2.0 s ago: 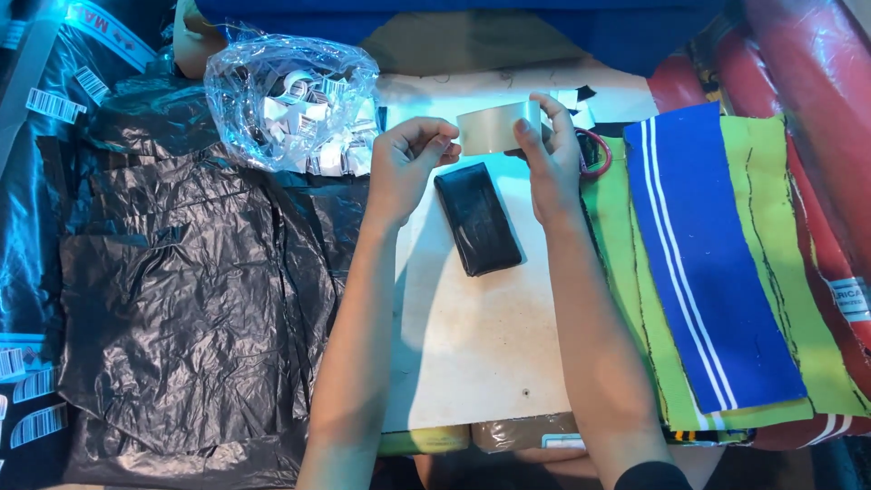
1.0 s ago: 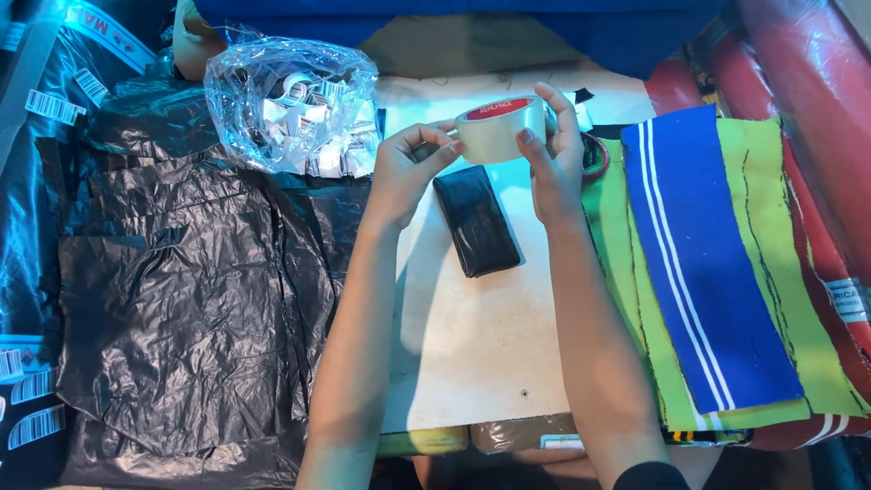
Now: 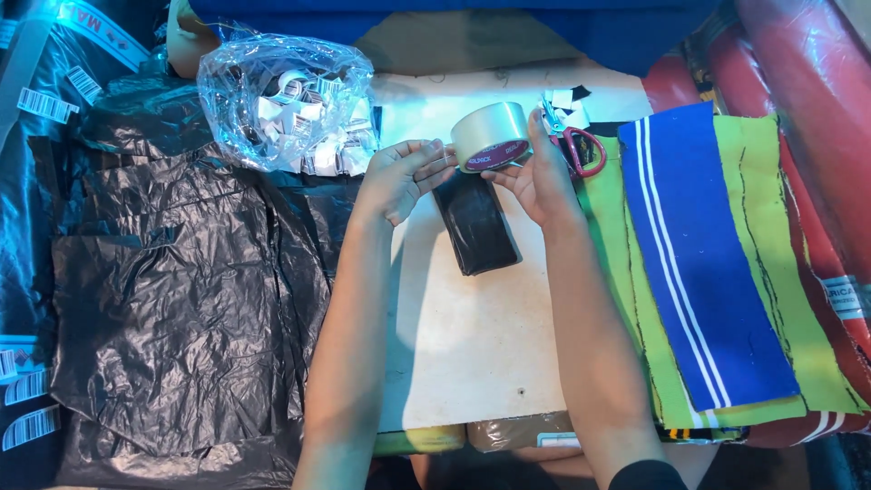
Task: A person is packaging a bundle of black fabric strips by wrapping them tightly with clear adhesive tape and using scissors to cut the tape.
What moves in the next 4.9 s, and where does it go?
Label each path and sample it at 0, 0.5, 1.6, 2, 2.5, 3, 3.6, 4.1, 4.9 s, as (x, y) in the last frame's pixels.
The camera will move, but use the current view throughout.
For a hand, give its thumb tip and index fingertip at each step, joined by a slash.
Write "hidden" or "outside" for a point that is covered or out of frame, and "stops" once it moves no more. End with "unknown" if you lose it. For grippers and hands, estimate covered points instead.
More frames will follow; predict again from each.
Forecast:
roll of clear tape: (490, 137) (499, 140) (461, 116) (446, 101) (449, 94) (456, 99) (455, 109) (442, 118) (448, 115)
red-handled scissors: (576, 143) (576, 143) (550, 139) (537, 126) (492, 172) (471, 157) (471, 162) (458, 168) (477, 162)
left hand: (440, 142)/(441, 147) (446, 149)/(449, 150) (411, 129)/(415, 128) (400, 124)/(403, 121) (398, 119)/(398, 118) (403, 123)/(404, 123) (407, 125)/(405, 129) (399, 130)/(396, 136) (383, 123)/(384, 129)
right hand: (542, 113)/(507, 127) (545, 115)/(511, 128) (556, 165)/(561, 139) (535, 141)/(536, 105) (512, 161)/(460, 172) (494, 143)/(449, 157) (488, 140)/(452, 160) (464, 148)/(445, 173) (476, 168)/(467, 149)

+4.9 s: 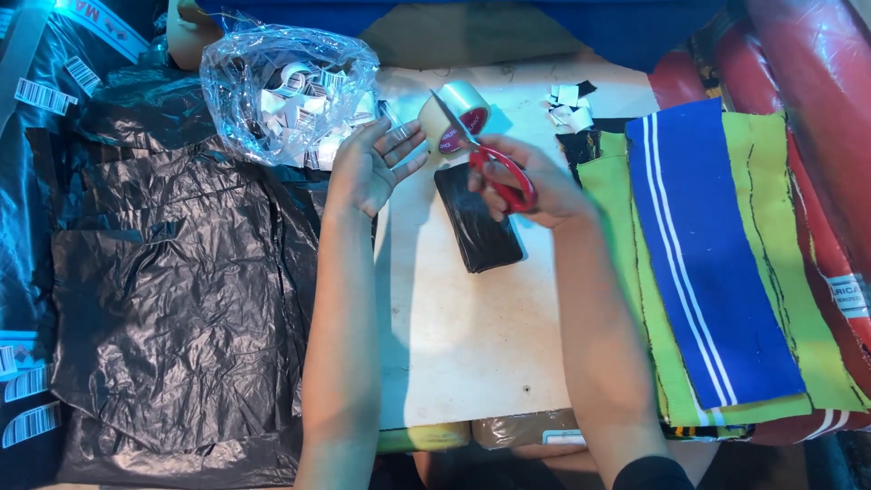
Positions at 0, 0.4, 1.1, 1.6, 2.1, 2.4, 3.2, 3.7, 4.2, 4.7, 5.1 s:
red-handled scissors: (490, 159) (515, 164) (499, 146) (516, 150) stops
black wrapped bundle: (478, 219) (478, 219) (478, 219) (478, 219) (478, 219) (478, 219) (480, 216) (482, 217) (454, 191) (431, 187) (451, 184)
cut strip of clear tape: (397, 133) (396, 135) (410, 137) (455, 153) (464, 162) (468, 168) (518, 154) (541, 145) (520, 146) (473, 189) (485, 185)
left hand: (389, 119)/(389, 125) (384, 122)/(391, 123) (402, 127)/(426, 124) (450, 158)/(468, 155) (453, 154)/(472, 157) (457, 152)/(473, 161) (464, 186)/(463, 165) (473, 205)/(451, 171) (445, 153)/(452, 133) (419, 140)/(445, 147) (446, 144)/(461, 137)
right hand: (483, 165)/(474, 146) (511, 180)/(520, 150) (497, 125)/(491, 113) (472, 145)/(455, 133) (474, 160)/(468, 156) (478, 161)/(476, 158) (506, 147)/(513, 145) (542, 118)/(540, 131) (536, 119)/(522, 120) (483, 192)/(464, 197) (500, 179)/(477, 187)

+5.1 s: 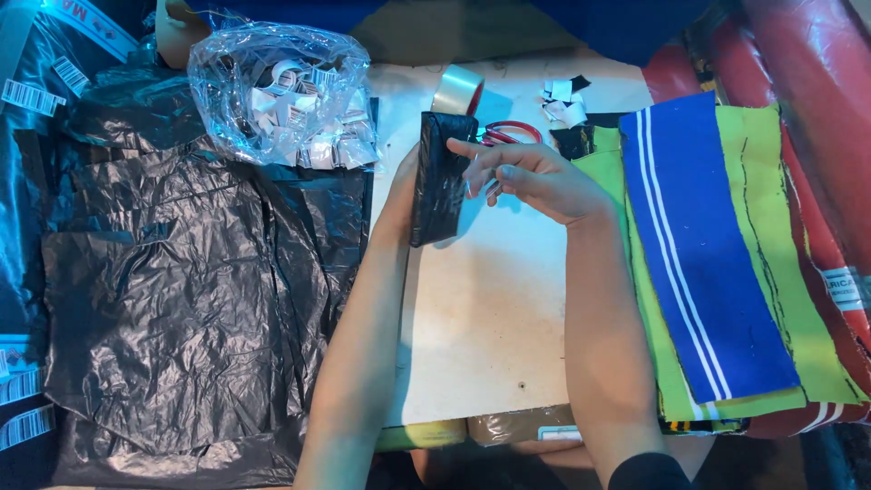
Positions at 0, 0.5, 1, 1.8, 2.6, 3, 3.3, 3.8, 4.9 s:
black wrapped bundle: (442, 178) (466, 190) (465, 190) (463, 192) (443, 185) (443, 184) (444, 183) (445, 185) (457, 193)
cut strip of clear tape: (476, 178) (467, 198) (468, 150) (462, 145) (449, 145) (448, 146) (447, 145) hidden hidden
left hand: (437, 138)/(453, 131) (452, 142)/(458, 151) (438, 150)/(442, 125) (434, 145)/(443, 133) (417, 139)/(424, 126) (417, 140)/(424, 128) (418, 141)/(424, 128) (414, 140)/(422, 129) (441, 158)/(439, 134)
right hand: (491, 172)/(468, 181) (472, 188)/(458, 191) (481, 146)/(462, 152) (483, 141)/(481, 135) (454, 163)/(446, 159) (451, 169)/(441, 163) (451, 170)/(440, 163) (442, 169)/(437, 167) (460, 148)/(465, 131)

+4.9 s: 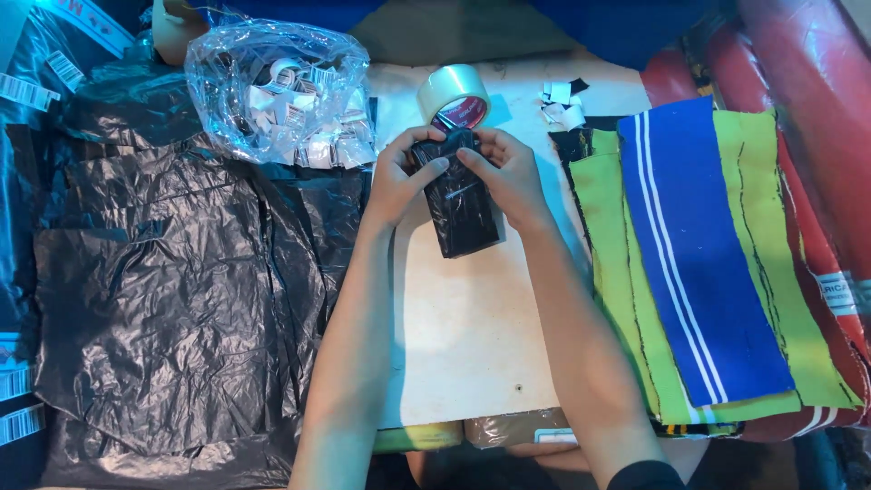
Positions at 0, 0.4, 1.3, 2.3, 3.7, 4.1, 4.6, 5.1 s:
left hand: (442, 159)/(440, 135) (432, 152)/(437, 132) (435, 153)/(442, 133) (438, 153)/(445, 134) (427, 139)/(431, 118) (427, 139)/(430, 120) (429, 139)/(431, 120) (425, 141)/(423, 120)
right hand: (460, 149)/(465, 132) (464, 157)/(459, 134) (445, 198)/(462, 140) (441, 190)/(454, 135) (454, 208)/(451, 150) (453, 190)/(441, 151) (462, 186)/(446, 150) (435, 192)/(450, 143)

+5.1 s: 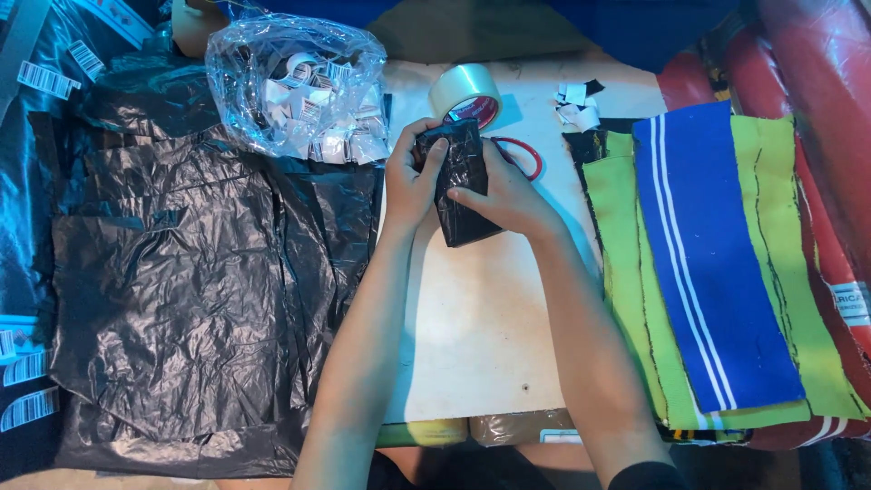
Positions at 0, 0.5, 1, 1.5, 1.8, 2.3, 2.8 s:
red-handled scissors: (509, 150) (509, 150) (509, 150) (494, 158) (485, 163) (514, 120) (512, 115)
black wrapped bundle: (463, 182) (463, 184) (471, 194) (490, 175) (434, 152) (419, 152) (478, 181)
left hand: (440, 140)/(438, 119) (441, 140)/(438, 121) (460, 152)/(454, 112) (461, 150)/(451, 117) (422, 137)/(422, 105) (398, 132)/(439, 116) (356, 122)/(374, 114)
right hand: (448, 192)/(464, 142) (455, 196)/(467, 146) (480, 141)/(476, 146) (509, 121)/(516, 126) (489, 142)/(493, 133) (513, 140)/(521, 134) (509, 140)/(510, 128)

